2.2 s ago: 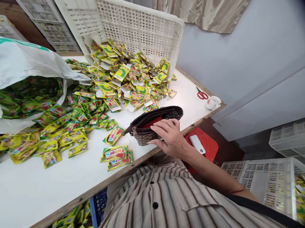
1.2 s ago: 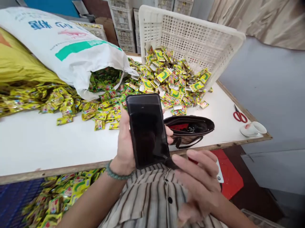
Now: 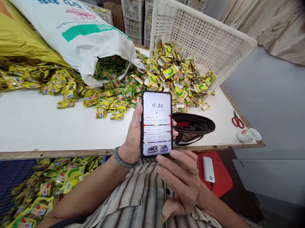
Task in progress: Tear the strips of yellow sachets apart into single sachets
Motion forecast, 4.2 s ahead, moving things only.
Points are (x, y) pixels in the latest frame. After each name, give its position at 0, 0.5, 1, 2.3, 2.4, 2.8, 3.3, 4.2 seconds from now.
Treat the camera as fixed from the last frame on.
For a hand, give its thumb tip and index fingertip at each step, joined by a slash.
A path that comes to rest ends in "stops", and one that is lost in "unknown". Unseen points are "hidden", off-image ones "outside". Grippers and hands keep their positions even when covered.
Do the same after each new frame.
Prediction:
brown checkered handbag: (192, 128) (192, 128) (192, 128) (192, 128) (192, 128) (182, 130) (180, 136) (177, 130)
black smartphone: (157, 124) (155, 132) (163, 144) (179, 133) (184, 124) (210, 108) (195, 119) hidden
left hand: (140, 102)/(173, 109) (134, 105)/(173, 114) (137, 114)/(184, 122) (159, 103)/(195, 113) (167, 98)/(196, 108) (183, 114)/(180, 112) (177, 132)/(178, 113) (172, 124)/(167, 117)
right hand: (158, 218)/(156, 172) (176, 216)/(169, 172) outside/(184, 190) (197, 153)/(189, 147) (199, 143)/(192, 138) (233, 117)/(227, 114) (216, 121)/(208, 119) (194, 124)/(194, 124)

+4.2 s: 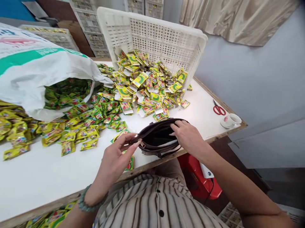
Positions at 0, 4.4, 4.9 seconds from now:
brown checkered handbag: (161, 138) outside outside
right hand: (171, 131)/(172, 130) outside outside

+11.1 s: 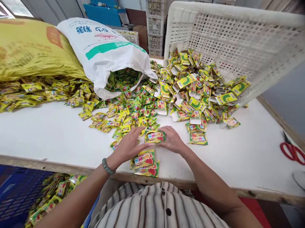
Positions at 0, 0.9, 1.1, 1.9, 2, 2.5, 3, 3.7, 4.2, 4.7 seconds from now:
yellow-green candy box: (155, 137) (145, 125) (145, 131) (148, 136) (149, 136) (145, 137) (142, 140) (146, 159) (127, 157) hidden
stack of yellow-green candy boxes: (145, 163) (145, 163) (145, 163) (145, 163) (145, 163) (145, 163) (145, 163) (142, 169) (122, 169) hidden
yellow-green candy box: hidden hidden hidden hidden hidden hidden hidden (194, 117) (153, 146) (153, 146)
left hand: (152, 142)/(148, 132) (146, 126)/(143, 116) (148, 126)/(147, 120) (151, 127)/(147, 123) (152, 128)/(149, 123) (148, 127)/(148, 122) (147, 129)/(146, 122) (149, 176)/(147, 156) (134, 175)/(135, 157) unknown
right hand: (156, 144)/(156, 131) (150, 126)/(156, 119) (149, 127)/(150, 124) (152, 128)/(152, 127) (154, 127)/(153, 126) (151, 132)/(147, 125) (154, 127)/(150, 120) (189, 115)/(192, 112) (155, 140)/(155, 140) (154, 132)/(152, 126)

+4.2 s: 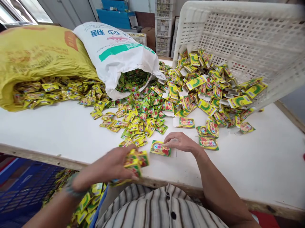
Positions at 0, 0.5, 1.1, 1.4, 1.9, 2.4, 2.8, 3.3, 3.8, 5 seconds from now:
yellow-green candy box: (161, 148) (161, 149) (161, 149) (161, 149) (161, 149) (161, 149) (165, 149) (162, 142) (164, 140) (161, 132)
yellow sachet: hidden hidden (153, 125) (160, 123) (161, 126) (163, 129) (179, 123) (173, 133) (172, 127) hidden
green sachet: hidden (161, 129) (170, 129) (169, 128) (168, 127) (169, 129) (184, 123) (176, 130) (175, 125) hidden
right hand: (164, 142)/(163, 143) (162, 134)/(159, 128) (176, 128)/(173, 124) (172, 125)/(174, 126) (170, 125)/(171, 127) (165, 129)/(167, 126) (181, 119)/(183, 120) (171, 129)/(172, 129) (171, 126)/(172, 123) (166, 128)/(165, 126)

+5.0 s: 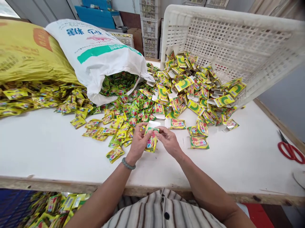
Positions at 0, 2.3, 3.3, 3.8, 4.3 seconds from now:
yellow-green candy box: (178, 124) (167, 131) (159, 151) stops
yellow sachet: hidden hidden (150, 129) (159, 130) (162, 135)
green sachet: hidden hidden (163, 127) (169, 131) (166, 134)
left hand: (154, 131)/(148, 124) (95, 164)/(88, 156) (150, 130)/(145, 130) (163, 134)/(158, 130) (166, 139)/(164, 136)
right hand: (157, 132)/(156, 130) (165, 135)/(167, 127) (164, 126)/(161, 123) (170, 129)/(170, 122) (166, 132)/(168, 131)

